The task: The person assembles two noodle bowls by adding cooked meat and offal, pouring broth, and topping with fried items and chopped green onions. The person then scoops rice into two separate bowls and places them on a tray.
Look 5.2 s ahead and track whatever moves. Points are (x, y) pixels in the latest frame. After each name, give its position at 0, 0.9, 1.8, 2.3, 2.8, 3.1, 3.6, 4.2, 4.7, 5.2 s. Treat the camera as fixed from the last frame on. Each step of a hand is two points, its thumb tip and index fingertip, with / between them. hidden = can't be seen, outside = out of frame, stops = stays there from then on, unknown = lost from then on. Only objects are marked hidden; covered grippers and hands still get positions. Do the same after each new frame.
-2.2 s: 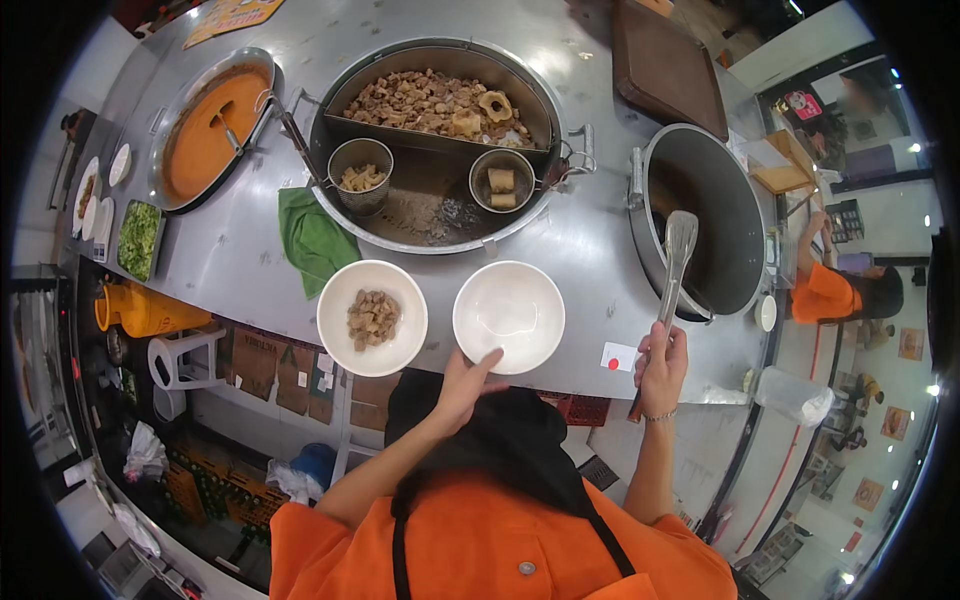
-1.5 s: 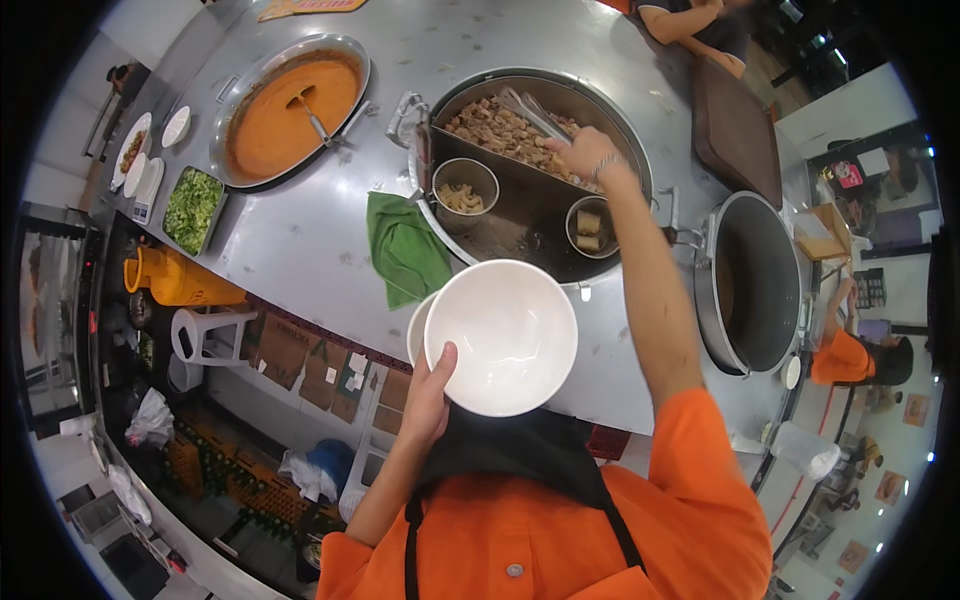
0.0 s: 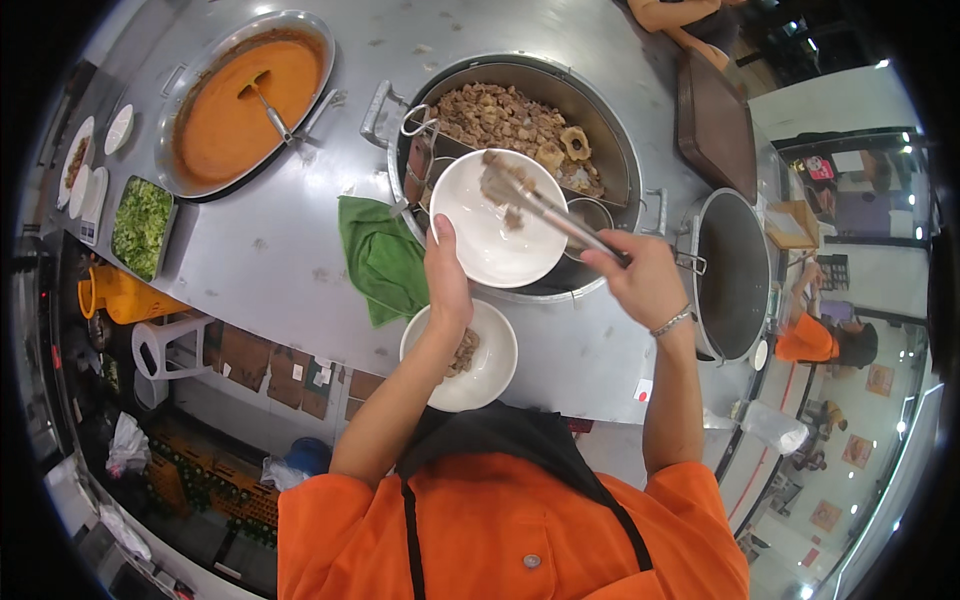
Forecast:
white bowl: (498, 219) (449, 274) (459, 279) (459, 309) (553, 308) (600, 377) (579, 383) (572, 378) stops
metal tongs: (558, 219) (505, 123) (588, 213) (522, 118) (621, 343) (647, 393) (663, 408) (599, 251) (587, 231) (625, 265)
left hand: (435, 218)/(456, 211) (380, 289)/(407, 271) (391, 277)/(413, 260) (384, 312)/(412, 292) (475, 286)/(495, 271) (532, 348)/(545, 332) (521, 365)/(528, 359) (480, 426)/(480, 413) (339, 425)/(337, 426) (341, 403)/(340, 404)
right hand: (586, 256)/(598, 246) (517, 141)/(529, 150) (621, 255)/(632, 235) (542, 128)/(548, 127) (642, 375)/(648, 350) (663, 413)/(669, 396) (674, 424)/(680, 407) (621, 260)/(622, 258) (601, 233)/(606, 235) (638, 276)/(642, 274)

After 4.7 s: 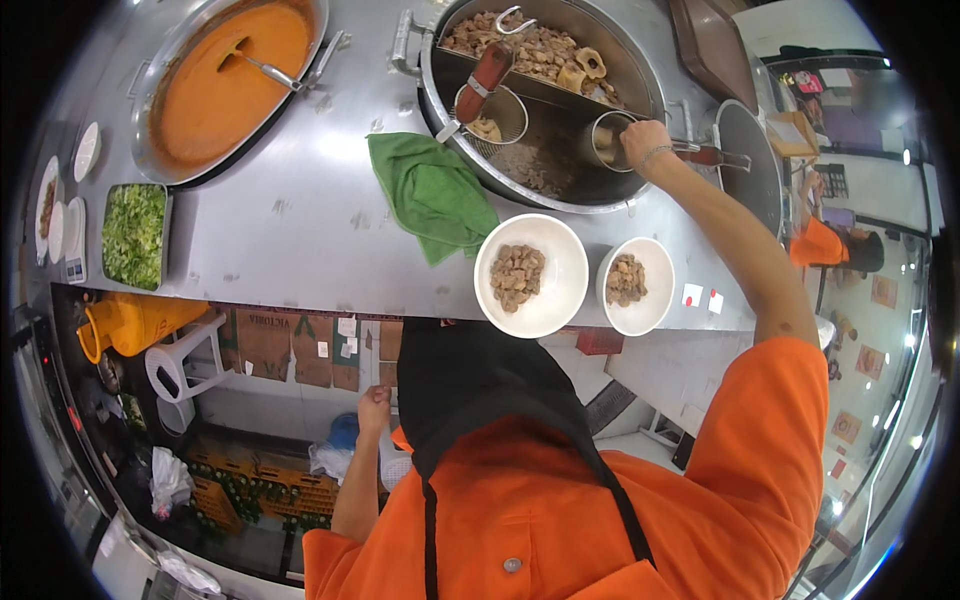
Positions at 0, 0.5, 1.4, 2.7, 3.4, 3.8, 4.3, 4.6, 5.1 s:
metal tongs: (617, 144) (672, 168) (580, 356) (615, 100) (601, 144) (620, 146) (673, 231) (651, 315) (666, 320)
large marrow bone: (603, 138) (625, 137) (526, 283) (522, 272) stops
ring-shaped marrow bone: (599, 153) (599, 153) (599, 153) (599, 153) (599, 153) (601, 152) (649, 177) (631, 267) (631, 275)
left hand: (389, 388)/(386, 390) (388, 363)/(386, 365) (453, 334)/(452, 327) (376, 366)/(373, 366) (361, 349)/(361, 350) (374, 387)/(373, 388) (380, 360)/(380, 362) (444, 370)/(443, 358) (433, 363)/(426, 352)
right hand: (631, 144)/(634, 146) (686, 177)/(687, 176) (590, 345)/(566, 367) (620, 142)/(619, 135) (625, 153)/(629, 154) (620, 150)/(622, 153) (687, 267)/(692, 262) (659, 347)/(670, 335) (674, 344)/(683, 328)

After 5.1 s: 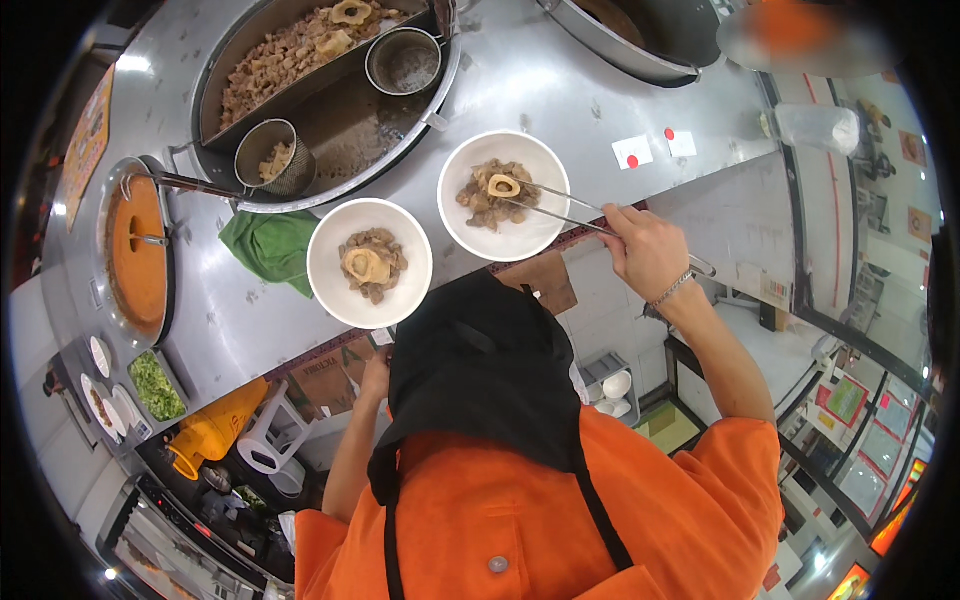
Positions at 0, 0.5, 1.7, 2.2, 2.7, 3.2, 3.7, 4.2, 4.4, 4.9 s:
metal tongs: (582, 214) (591, 213) (572, 200) (590, 213) (577, 218) (374, 40) (344, 32) (514, 110) (575, 146) (529, 133)
yellowish bone chunk: (333, 43) (333, 43) (333, 43) (333, 43) (333, 43) (333, 43) (326, 34) (408, 145) (494, 194) (494, 213)
left hand: (401, 357)/(397, 348) (374, 373)/(381, 370) (370, 343)/(376, 342) (382, 357)/(384, 355) (381, 351)/(386, 349) (381, 364)/(385, 363) (382, 401)/(388, 399) (395, 371)/(400, 368) (448, 354)/(446, 347) (519, 255)/(487, 251)
right hand: (610, 239)/(612, 213) (622, 249)/(629, 210) (596, 223)/(601, 204) (618, 234)/(619, 207) (615, 244)/(609, 223) (403, 58)/(422, 39) (358, 36)/(377, 16) (558, 129)/(534, 74) (621, 150)/(582, 107) (557, 121)/(521, 113)

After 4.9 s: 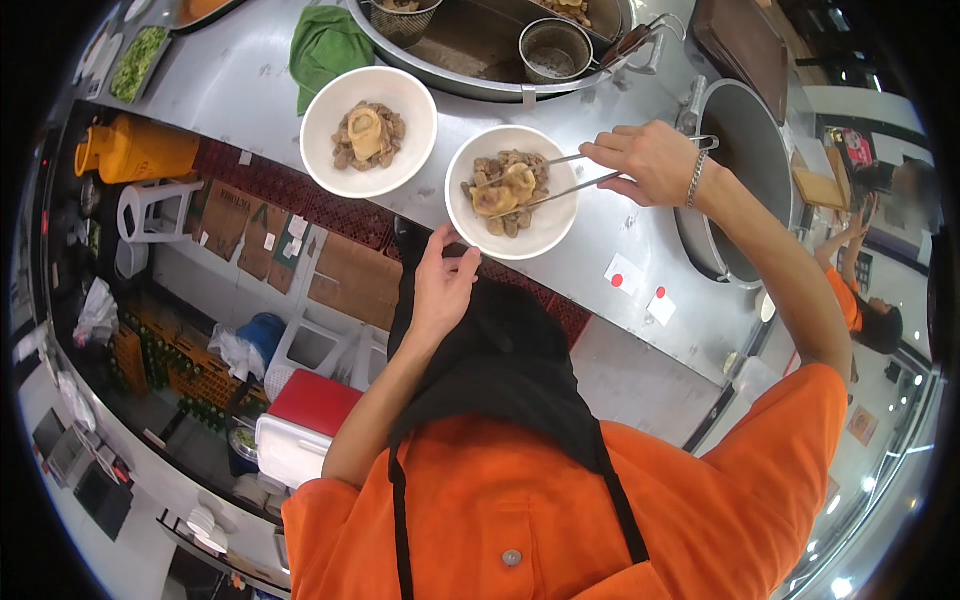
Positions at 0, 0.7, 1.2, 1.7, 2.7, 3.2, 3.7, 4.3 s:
metal tongs: (582, 172) (577, 239) (569, 261) (553, 201) (126, 46) hidden hidden hidden
left hand: (474, 248)/(453, 224) (465, 231)/(445, 210) (449, 257)/(447, 243) (379, 326)/(371, 326) (126, 115)/(133, 122) (112, 84)/(112, 106) unknown
right hand: (610, 186)/(593, 154) (592, 263)/(602, 242) (586, 298)/(606, 269) (561, 264)/(579, 233) (121, 63)/(132, 66) unknown

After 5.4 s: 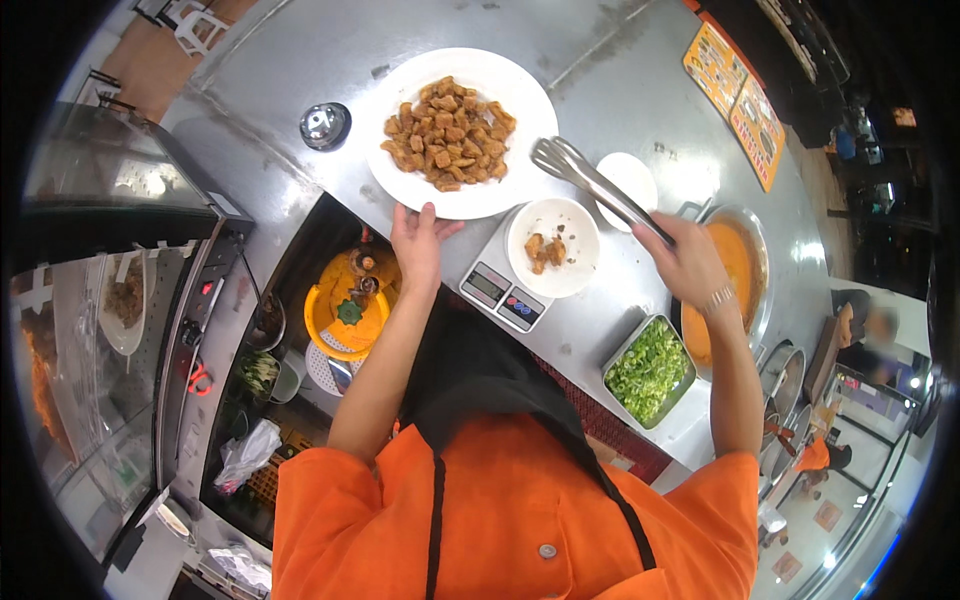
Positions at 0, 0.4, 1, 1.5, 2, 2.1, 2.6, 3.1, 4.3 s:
metal tongs: (605, 190) (529, 120) (609, 204) (578, 155) (627, 243) (613, 193) (604, 178) (581, 141) (666, 313)
left hand: (431, 203)/(422, 188) (429, 204)/(419, 187) (421, 195)/(411, 179) (416, 185)/(411, 170) (410, 182)/(407, 168) (408, 182)/(405, 168) (408, 178)/(404, 164) (400, 163)/(400, 147) (85, 230)/(87, 243)
right hand: (641, 228)/(651, 227) (535, 123)/(555, 146) (647, 242)/(652, 249) (607, 174)/(609, 163) (667, 276)/(676, 267) (655, 241)/(664, 231) (644, 192)/(647, 190) (614, 147)/(619, 140) (678, 362)/(684, 349)

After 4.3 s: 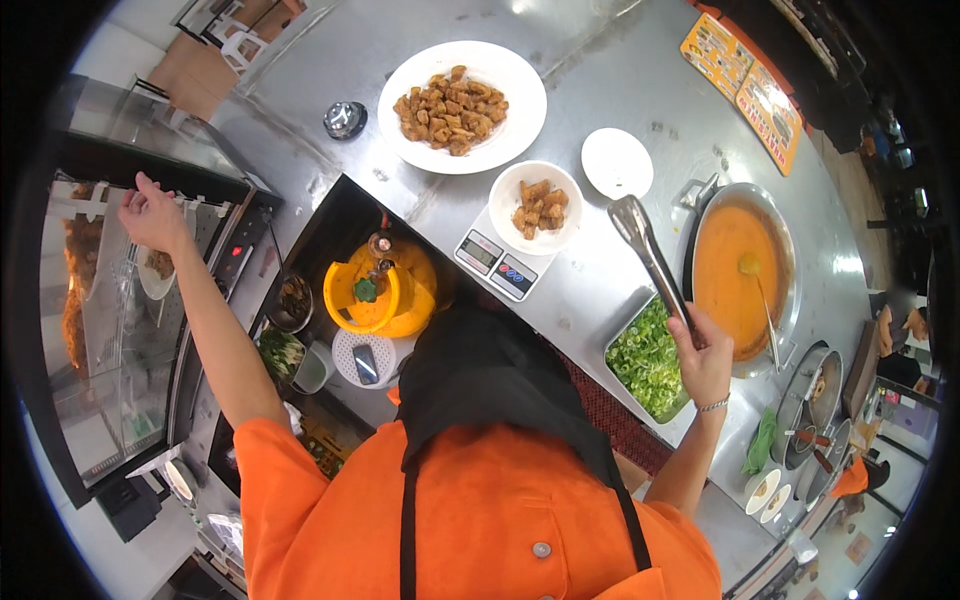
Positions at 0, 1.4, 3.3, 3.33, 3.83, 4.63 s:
metal tongs: (657, 270) (560, 238) (371, 271) (374, 269) (376, 267) (593, 237)
white plate of dark fried bits: (158, 265) (170, 231) (363, 294) (365, 293) (372, 290) (359, 293)
food warmer sliding glass door: (127, 270) (123, 420) stops
left hand: (140, 178)/(139, 191) (179, 264)/(173, 264) (350, 348)/(358, 342) (351, 353)/(362, 346) (437, 377)/(436, 379) (450, 364)/(445, 362)
right hand: (673, 322)/(683, 311) (592, 289)/(596, 275) (399, 271)/(408, 257) (400, 268)/(409, 255) (403, 266)/(412, 258) (634, 272)/(645, 238)

